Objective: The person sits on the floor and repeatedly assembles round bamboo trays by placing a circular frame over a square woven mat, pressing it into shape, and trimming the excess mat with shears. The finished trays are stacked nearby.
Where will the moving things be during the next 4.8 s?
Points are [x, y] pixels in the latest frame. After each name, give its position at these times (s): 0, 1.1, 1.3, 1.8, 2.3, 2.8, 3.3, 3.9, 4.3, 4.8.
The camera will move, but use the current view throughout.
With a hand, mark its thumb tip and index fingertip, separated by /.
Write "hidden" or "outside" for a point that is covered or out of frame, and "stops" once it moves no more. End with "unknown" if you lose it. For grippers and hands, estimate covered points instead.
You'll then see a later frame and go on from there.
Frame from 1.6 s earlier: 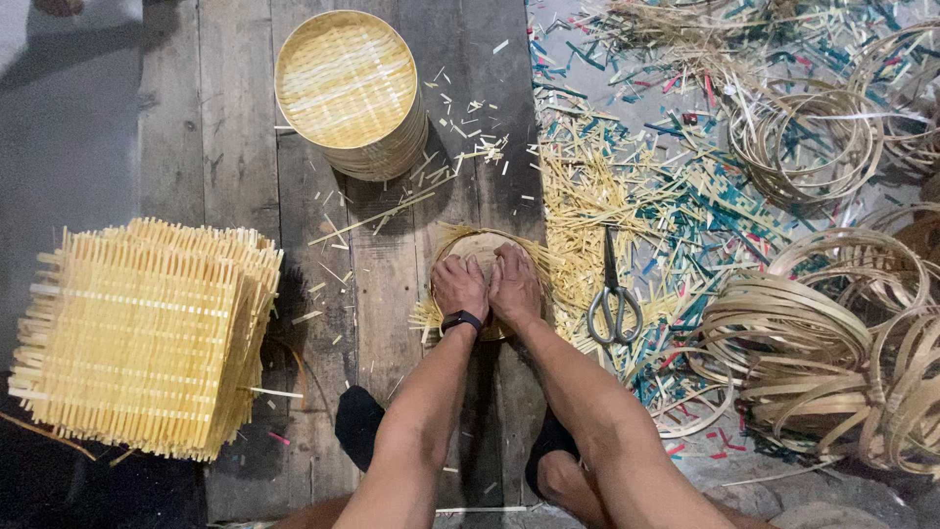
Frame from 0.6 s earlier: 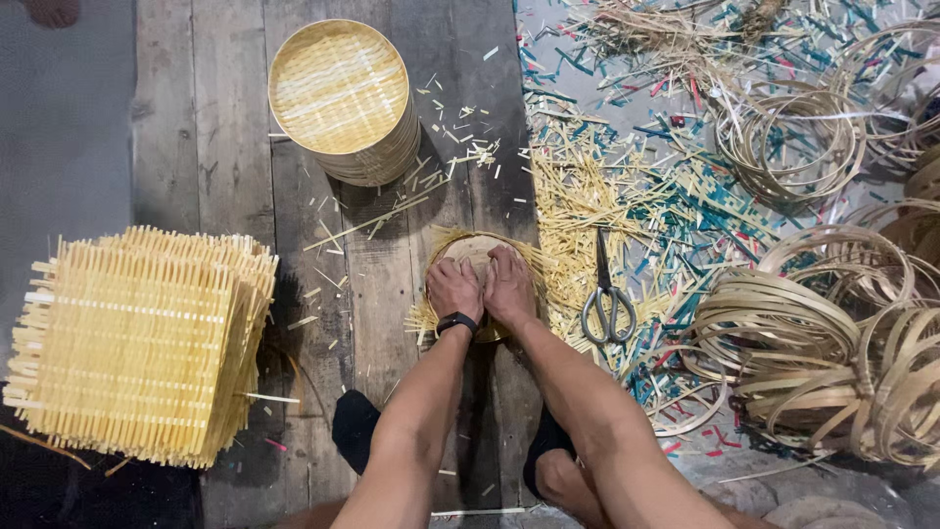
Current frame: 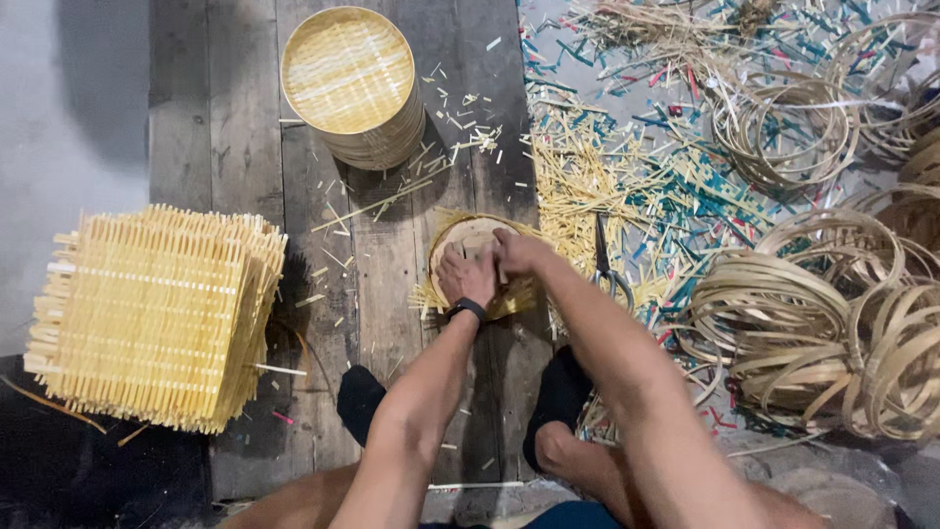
metal shears: [604, 270] [590, 271] [583, 278] [563, 258] [551, 253] [546, 258] [557, 274] [572, 294] [560, 266] [567, 271]
round wooden mold with block handle: [477, 260] [493, 253] [495, 255] [498, 260] [498, 267] [497, 265] [486, 250] [503, 257] [500, 264] [499, 268]
round woven bamboo tray: [480, 266] [490, 256] [493, 258] [497, 261] [496, 269] [493, 267] [480, 253] [500, 256] [499, 264] [499, 266]
left hand: [489, 246]/[447, 244] [510, 279]/[477, 222] [510, 287]/[489, 226] [503, 293]/[495, 232] [487, 276]/[513, 241] [520, 266]/[468, 237] [556, 281]/[582, 264] [538, 262]/[490, 230] [533, 275]/[497, 236] [525, 298]/[512, 244]
right hand: [494, 252]/[496, 227] [585, 300]/[599, 291] [579, 291]/[598, 275] [571, 273]/[590, 259] [562, 267]/[576, 249] [566, 271]/[575, 262] [560, 277]/[570, 273] [574, 309]/[593, 310] [567, 281]/[585, 271] [583, 282]/[595, 279]

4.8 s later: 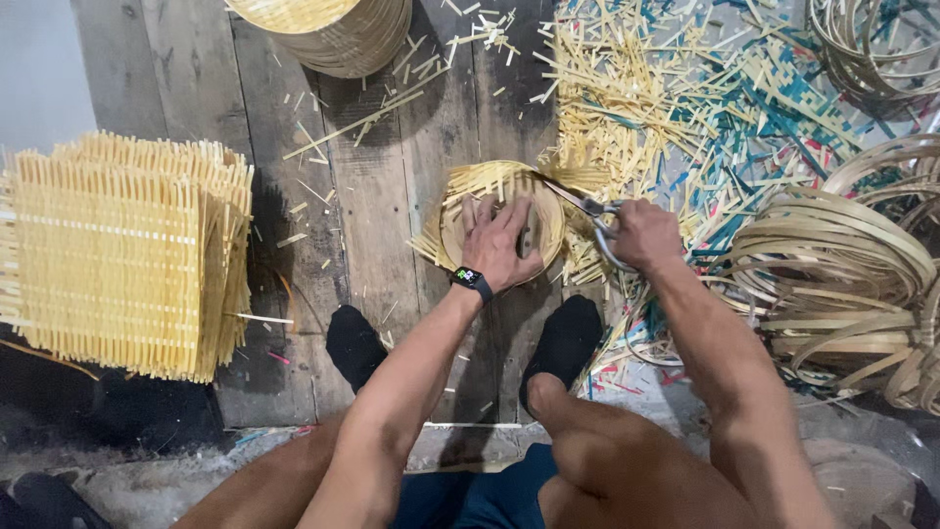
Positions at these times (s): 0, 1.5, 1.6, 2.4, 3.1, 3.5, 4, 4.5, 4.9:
metal shears: [593, 210] [576, 196] [580, 198] [567, 197] [633, 194] [650, 190] stops
round wooden mold with block handle: [504, 223] [503, 221] [498, 218] [499, 225] [495, 233] [497, 238] [507, 246] [503, 245] [501, 221]
round woven bamboo tray: [502, 223] [501, 223] [497, 220] [499, 227] [495, 234] [499, 236] [508, 245] [501, 245] [501, 225]
left hand: [534, 254]/[523, 188] [527, 252]/[502, 182] [518, 254]/[501, 179] [539, 241]/[509, 181] [518, 279]/[531, 213] [501, 182]/[498, 170] [520, 185]/[517, 178] [451, 224]/[446, 220] [444, 224]/[452, 220]
right hand: [610, 226]/[627, 221] [583, 214]/[611, 188] [591, 221]/[616, 210] [577, 216]/[607, 203] [626, 192]/[641, 179] [585, 232]/[589, 211] [562, 230]/[566, 233] [560, 244]/[561, 247] [562, 241]/[557, 244]

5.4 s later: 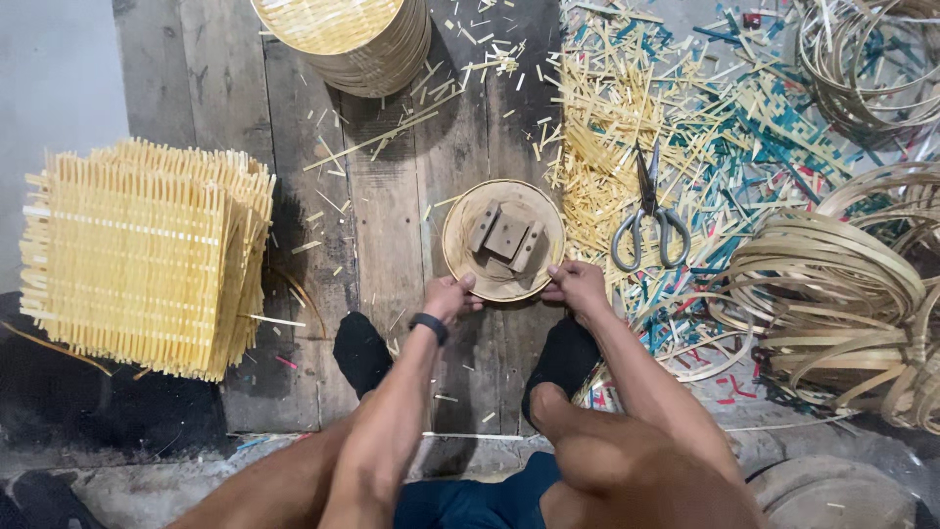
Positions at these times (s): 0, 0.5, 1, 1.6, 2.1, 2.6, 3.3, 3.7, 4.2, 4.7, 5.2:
round wooden mold with block handle: [504, 238] [545, 218] [546, 222] [602, 240] [583, 247] [575, 255] [572, 255] [504, 232] [504, 234] [494, 226] [494, 227]
round woven bamboo tray: [502, 241] [529, 211] [534, 206] [464, 217] [470, 212] [435, 37] [338, 10] [334, 2] stops
square woven bamboo mat: [129, 266] [129, 266] [129, 266] [129, 266] [129, 266] [129, 266] [129, 266] [129, 266] [129, 266] [123, 268] [179, 229]
left hand: [471, 275]/[476, 279] [502, 255]/[499, 219] [500, 219]/[499, 198] [522, 240]/[501, 218] [514, 262]/[512, 241] [409, 126]/[430, 104] [348, 62]/[363, 47] [462, 210]/[448, 225] [347, 219]/[303, 183] [198, 268]/[186, 276] [280, 279]/[228, 263]
right hand: [550, 266]/[550, 276] [538, 244]/[555, 215] [551, 238]/[536, 225] [634, 249]/[610, 227] [617, 261]/[595, 235] [609, 269]/[584, 250] [604, 268]/[585, 252] [542, 234]/[512, 224] [550, 251]/[537, 252] [543, 254]/[527, 264] [543, 258]/[526, 270]

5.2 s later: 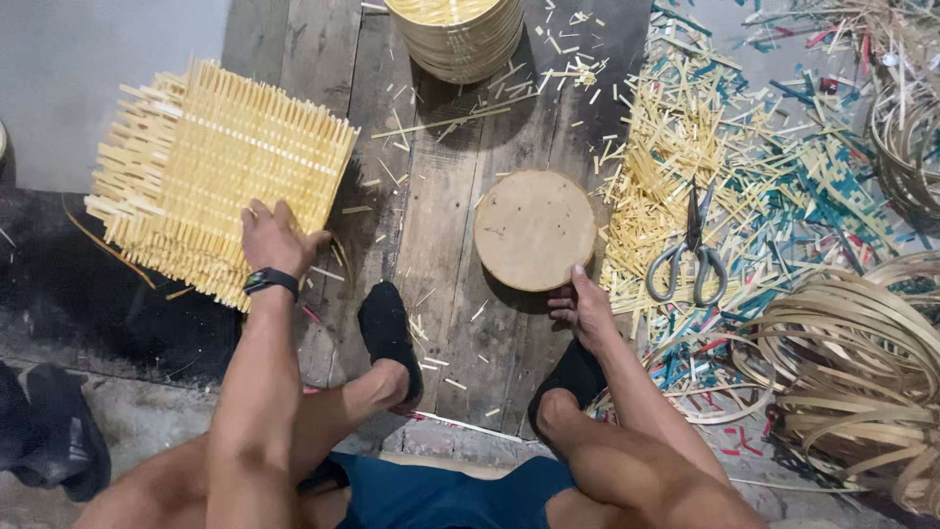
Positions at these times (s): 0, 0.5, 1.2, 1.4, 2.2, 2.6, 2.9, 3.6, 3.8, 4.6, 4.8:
square woven bamboo mat: [253, 165] [326, 119] [540, 227] [541, 229] [516, 229] [517, 228] [517, 229] [552, 227] stops
single bamboo hoop: hidden hidden hidden hidden hidden hidden hidden hidden [622, 348] [590, 335] [583, 210]
bundle of bamboo hoops: [852, 331] [852, 331] [852, 331] [852, 331] [925, 281] [821, 262] [818, 268] stops
left hand: [327, 235]/[283, 209] [325, 198]/[335, 172] [473, 228]/[459, 216] [471, 236]/[461, 228] [459, 232]/[449, 224] [460, 231]/[452, 221] [462, 233]/[451, 221] [582, 215]/[586, 229] [574, 247]/[591, 254] [564, 205]/[550, 248] [489, 166]/[498, 182]
right hand: [577, 267]/[557, 279] [598, 265]/[580, 273] [594, 260]/[597, 253] [595, 266]/[599, 257] [841, 286]/[877, 294] [764, 307]/[767, 300] [769, 307]/[777, 301] [638, 314]/[671, 272] [618, 273]/[636, 258] [585, 251]/[599, 230] [714, 227]/[676, 229]

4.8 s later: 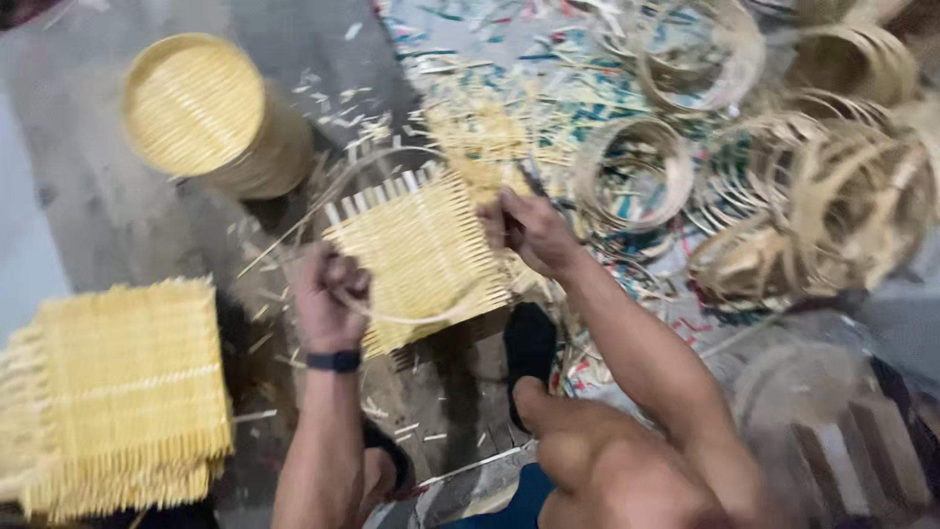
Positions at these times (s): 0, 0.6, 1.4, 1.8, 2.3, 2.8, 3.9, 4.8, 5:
square woven bamboo mat: [416, 260] [416, 260] [416, 260] [416, 260] [416, 260] [416, 260] [413, 240] [416, 261] [410, 264]
single bamboo hoop: [407, 235] [431, 282] [419, 265] [417, 258] [417, 256] [423, 262] [425, 252] [424, 263] [420, 268]
left hand: [311, 245]/[326, 253] [348, 235]/[348, 265] [349, 275]/[349, 275] [365, 283]/[357, 278] [367, 284]/[360, 278] [375, 290]/[364, 284] [391, 208]/[394, 212] [373, 228]/[353, 219] [369, 268]/[369, 277]
right hand: [510, 191]/[489, 208] [491, 200]/[490, 239] [474, 226]/[480, 218] [469, 231]/[469, 222] [465, 225]/[469, 218] [470, 232]/[473, 225] [415, 317]/[403, 279] [363, 214]/[381, 216] [356, 239]/[380, 229]

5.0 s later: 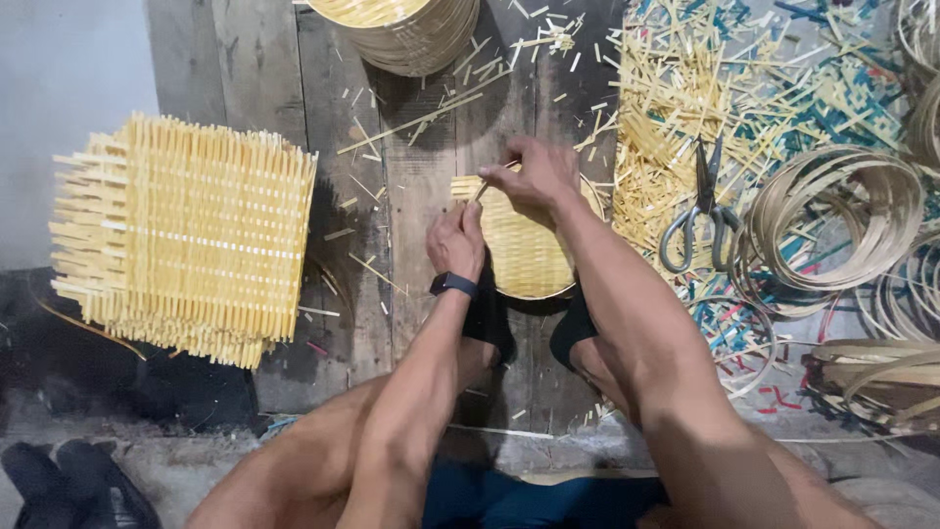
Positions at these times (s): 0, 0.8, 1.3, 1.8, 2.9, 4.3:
metal shears: [705, 206] [705, 206] [705, 206] [686, 202] [685, 230] [657, 228]
round wooden mold with block handle: hidden hidden [571, 181] [526, 226] [535, 216] [569, 214]
square woven bamboo mat: [529, 229] [530, 229] [597, 213] [532, 227] [540, 226] [575, 221]
single bamboo hoop: [532, 229] [534, 226] [589, 199] [527, 227] [537, 218] [570, 218]
left hand: [475, 205]/[468, 210] [472, 196]/[477, 208] [553, 235]/[550, 225] [534, 277]/[511, 212] [452, 249]/[422, 217] [608, 243]/[554, 183]
right hand: [479, 173]/[506, 167] [487, 164]/[506, 151] [770, 237]/[783, 228] [664, 244]/[704, 221] [525, 261]/[526, 187] [646, 248]/[682, 238]

